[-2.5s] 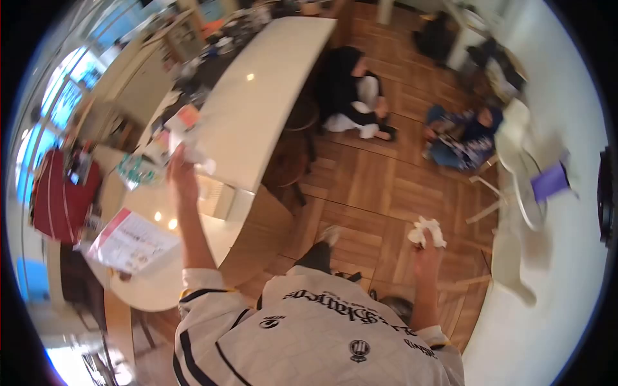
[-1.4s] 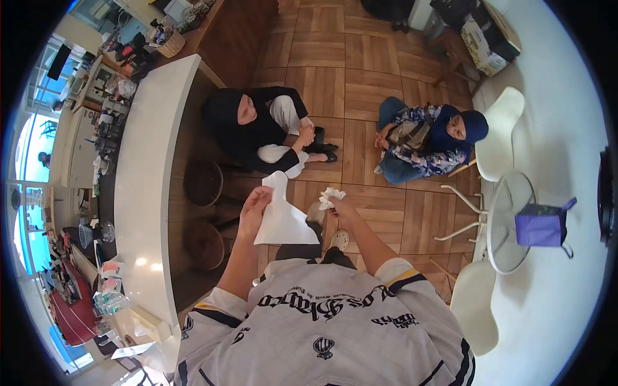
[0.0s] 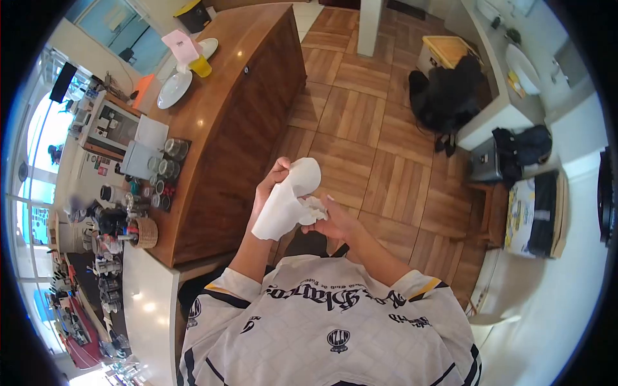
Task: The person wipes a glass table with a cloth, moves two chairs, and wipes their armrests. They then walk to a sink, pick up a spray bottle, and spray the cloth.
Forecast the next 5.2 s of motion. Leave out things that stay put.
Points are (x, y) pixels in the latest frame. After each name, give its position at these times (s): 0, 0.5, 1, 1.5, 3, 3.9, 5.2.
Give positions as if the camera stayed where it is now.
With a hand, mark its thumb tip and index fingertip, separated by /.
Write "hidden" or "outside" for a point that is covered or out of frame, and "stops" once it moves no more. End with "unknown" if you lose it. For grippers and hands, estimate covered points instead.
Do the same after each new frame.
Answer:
white paper towel sheet: (286, 201) (309, 32) outside outside outside outside outside
crumpled white tissue: (313, 209) (351, 51) (343, 0) hidden hidden hidden hidden
left hand: (289, 173)/(288, 168) (308, 24)/(310, 22) outside outside outside outside outside
right hand: (319, 194)/(300, 200) (345, 46)/(343, 50) outside outside outside outside outside

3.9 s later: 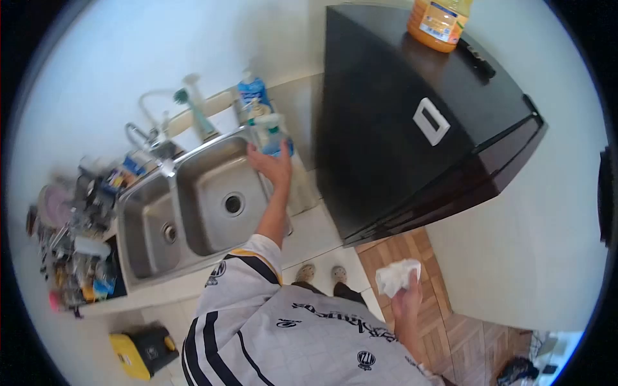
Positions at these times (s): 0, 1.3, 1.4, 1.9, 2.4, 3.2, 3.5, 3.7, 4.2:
white paper towel sheet: (397, 277) outside outside outside (527, 383) (540, 376) hidden hidden outside
blue spray bottle: (274, 139) (478, 358) (486, 362) (510, 371) (523, 370) (541, 366) (538, 376) hidden hidden
left hand: (283, 142)/(252, 143) (497, 368)/(502, 351) (501, 372)/(505, 358) (514, 382)/(514, 381) (527, 379)/(526, 379) unknown
right hand: (414, 272)/(407, 262) outside outside outside (527, 383)/(529, 382) (540, 374)/(541, 373) unknown

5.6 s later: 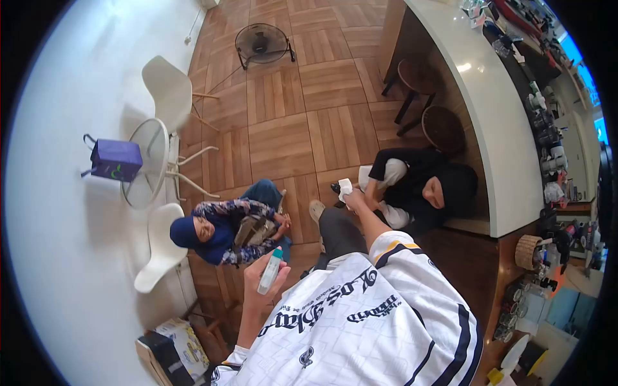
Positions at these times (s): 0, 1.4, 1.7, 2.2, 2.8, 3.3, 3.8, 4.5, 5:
white paper towel sheet: (345, 189) outside outside outside outside outside outside outside outside
blue spray bottle: (271, 272) outside outside outside outside outside outside outside outside
left hand: (287, 269)/(281, 252) outside outside outside outside outside outside outside outside
right hand: (343, 196)/(347, 192) outside outside outside outside outside outside outside outside

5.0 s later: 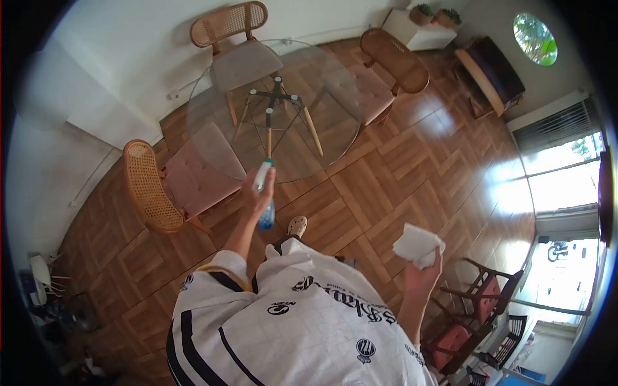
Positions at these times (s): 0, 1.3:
white paper towel sheet: (418, 245) (441, 90)
blue spray bottle: (265, 199) (344, 95)
left hand: (273, 171)/(272, 178) (343, 72)/(338, 79)
right hand: (441, 248)/(435, 236) (452, 83)/(444, 82)

